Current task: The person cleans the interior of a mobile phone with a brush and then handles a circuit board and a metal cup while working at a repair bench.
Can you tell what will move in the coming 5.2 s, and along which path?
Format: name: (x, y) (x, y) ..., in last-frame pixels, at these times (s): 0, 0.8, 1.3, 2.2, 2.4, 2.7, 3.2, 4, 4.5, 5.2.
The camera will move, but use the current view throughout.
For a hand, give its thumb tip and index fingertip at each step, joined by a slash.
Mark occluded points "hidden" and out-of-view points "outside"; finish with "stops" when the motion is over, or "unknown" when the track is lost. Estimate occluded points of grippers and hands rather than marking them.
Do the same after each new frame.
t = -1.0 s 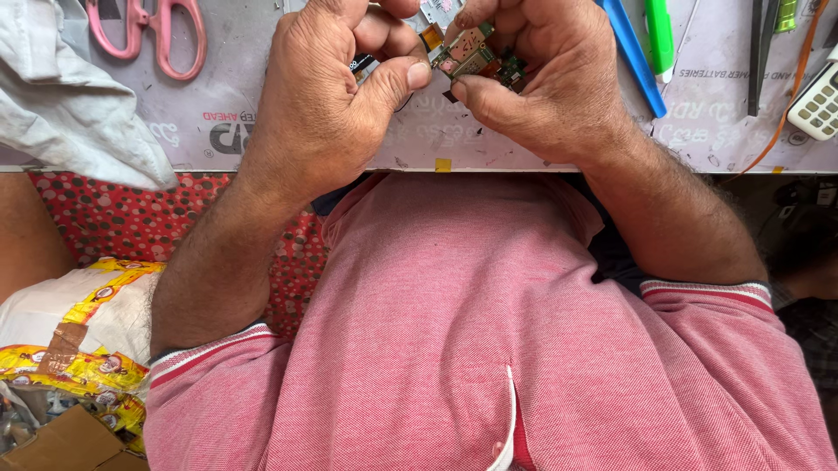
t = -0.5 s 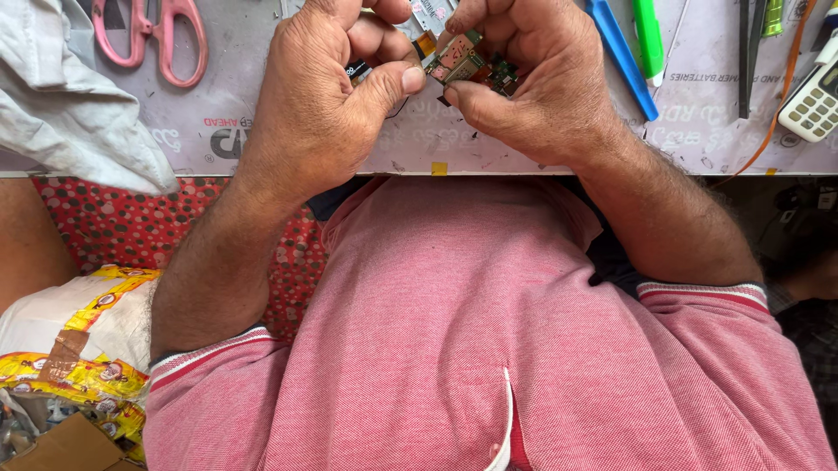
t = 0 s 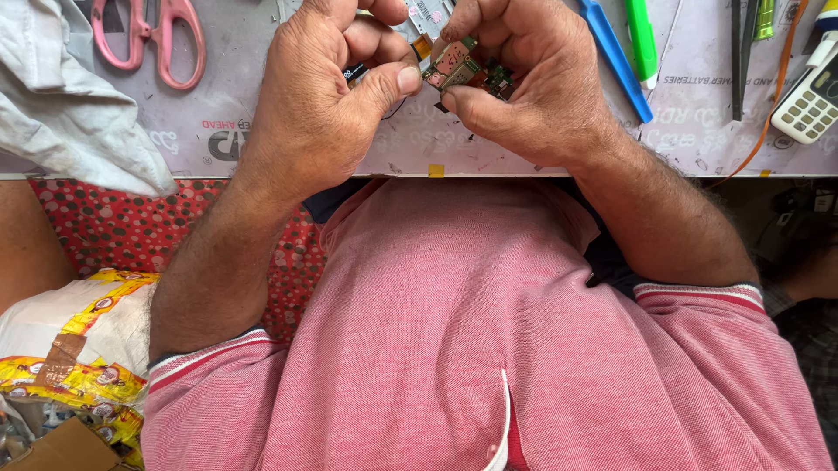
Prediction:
left hand: (416, 73)/(402, 13) (414, 68)/(391, 14) (412, 74)/(391, 13) (410, 73)/(388, 9) (409, 78)/(388, 10) (406, 79)/(383, 14) (406, 82)/(382, 24) (401, 88)/outside (394, 82)/outside (397, 68)/outside
right hand: (451, 95)/(457, 42) (445, 81)/(453, 33) (443, 83)/(452, 47) (441, 76)/(449, 42) (442, 80)/(449, 45) (440, 82)/(449, 52) (440, 78)/(448, 49) (432, 81)/(449, 53) (433, 85)/(448, 46) (424, 86)/(459, 31)

